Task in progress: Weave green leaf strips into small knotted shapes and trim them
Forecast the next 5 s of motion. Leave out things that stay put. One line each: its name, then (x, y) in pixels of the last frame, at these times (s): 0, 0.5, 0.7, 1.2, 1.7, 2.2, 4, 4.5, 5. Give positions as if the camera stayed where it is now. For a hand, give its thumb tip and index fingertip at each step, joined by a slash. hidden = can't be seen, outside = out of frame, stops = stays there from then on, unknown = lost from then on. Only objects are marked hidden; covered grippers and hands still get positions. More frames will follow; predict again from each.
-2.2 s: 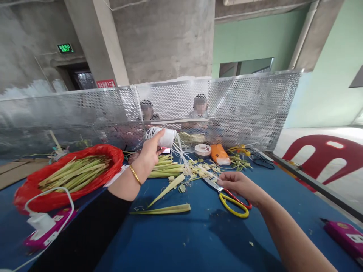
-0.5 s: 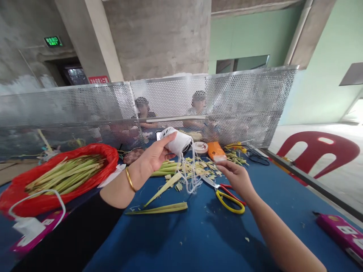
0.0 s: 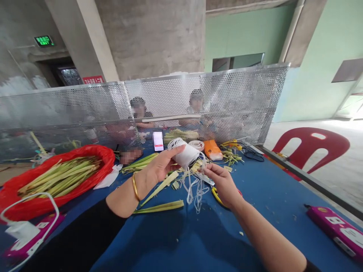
white string spool: (185, 154) (175, 164) (175, 167) (176, 171) (179, 172) (160, 161) (173, 149) stops
left hand: (184, 146)/(184, 150) (175, 157)/(174, 157) (175, 159)/(174, 159) (176, 162)/(177, 166) (178, 162)/(177, 168) (158, 153)/(157, 157) (176, 146)/(169, 143) (197, 164)/(204, 171) (173, 173)/(176, 174)
right hand: (203, 169)/(203, 172) (212, 163)/(214, 168) (210, 163)/(210, 167) (196, 179)/(194, 175) (193, 188)/(193, 195) (211, 174)/(213, 178) unknown

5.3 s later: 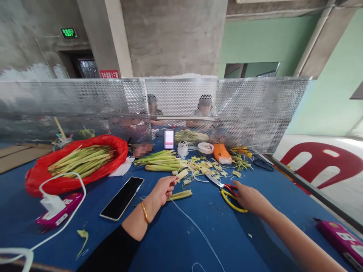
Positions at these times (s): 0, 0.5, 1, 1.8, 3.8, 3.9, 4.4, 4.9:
red and yellow scissors: (228, 192) (229, 194) (247, 209) (185, 268) (239, 214) stops
left hand: (179, 177)/(178, 179) (176, 180)/(178, 184) (144, 227)/(149, 234) (137, 244)/(142, 255) (225, 162)/(226, 163) (230, 167)/(228, 168) (229, 178)/(228, 180) (226, 174)/(222, 178)
right hand: (239, 193)/(231, 183) (242, 202)/(233, 184) (243, 213)/(242, 197) outside/(172, 271) (256, 185)/(256, 197) (261, 184)/(261, 192) (268, 183)/(264, 188) (275, 181)/(275, 178)

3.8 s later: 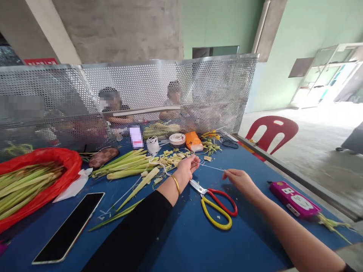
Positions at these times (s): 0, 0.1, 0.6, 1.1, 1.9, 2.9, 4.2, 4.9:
red and yellow scissors: (212, 201) (212, 201) (212, 201) (212, 201) (240, 211) (240, 180) (238, 189) (238, 189)
piece of white string: (212, 168) (216, 166) (216, 165) (215, 167) (217, 167) (214, 169) (201, 173) (201, 173)
long green leaf: (122, 214) (122, 214) (122, 214) (122, 214) (122, 214) (122, 214) (133, 223) (148, 234)
pale tapered leaf: (141, 185) (141, 185) (141, 185) (141, 185) (141, 185) (141, 185) (139, 185) (132, 188)
left hand: (194, 152)/(196, 153) (200, 156)/(199, 157) (201, 166)/(200, 169) (198, 164)/(194, 168) (208, 167)/(208, 166) (209, 176)/(209, 173) (138, 189)/(142, 192) (159, 197)/(156, 200)
right hand: (223, 169)/(224, 180) (228, 166)/(228, 174) (234, 163)/(232, 168) (238, 161)/(238, 157) (245, 219)/(233, 199) (240, 182)/(245, 180) (166, 197)/(161, 201) (155, 194)/(160, 196)

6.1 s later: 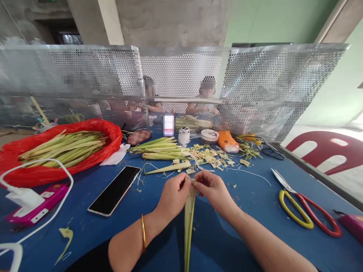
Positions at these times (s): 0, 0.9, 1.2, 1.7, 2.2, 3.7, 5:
long green leaf: (189, 215) (189, 220) (193, 220) (185, 220) (188, 215) (191, 204) (190, 203)

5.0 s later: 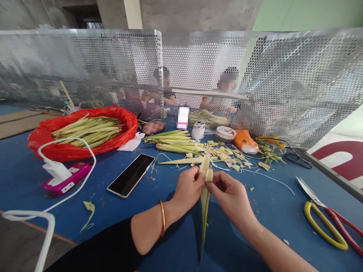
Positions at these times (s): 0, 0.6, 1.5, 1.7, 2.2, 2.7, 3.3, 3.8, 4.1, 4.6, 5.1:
long green leaf: (205, 198) (206, 193) (206, 190) (206, 189) (205, 189) (203, 182) (198, 178) (204, 185) (221, 206) (216, 217) (216, 218)
narrow green leaf strip: hidden hidden hidden hidden (215, 169) (245, 176) (302, 199) (226, 210) (229, 220) stops
left hand: (204, 174)/(203, 182) (204, 172)/(204, 176) (206, 176)/(206, 182) (207, 175)/(205, 182) (205, 173)/(203, 182) (203, 171)/(201, 179) (197, 168)/(195, 174) (207, 169)/(203, 178) (228, 194)/(219, 198) (211, 174)/(211, 182) (211, 176)/(212, 182)
right hand: (206, 182)/(210, 186) (204, 183)/(210, 188) (205, 182)/(210, 185) (207, 181)/(210, 185) (208, 180)/(211, 185) (220, 181)/(218, 184) (255, 196)/(262, 196) (212, 191)/(220, 198) (224, 164)/(226, 170) (212, 174)/(214, 176) (210, 176)/(213, 177)

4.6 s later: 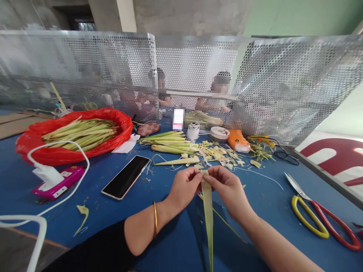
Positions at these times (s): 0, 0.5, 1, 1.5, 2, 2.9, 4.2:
long green leaf: (209, 215) (209, 215) (210, 217) (212, 218) (203, 215) (205, 212) (200, 200)
right hand: (204, 174)/(207, 175) (203, 175)/(206, 176) (201, 177)/(206, 179) (202, 178)/(207, 182) (201, 180)/(204, 182) stops

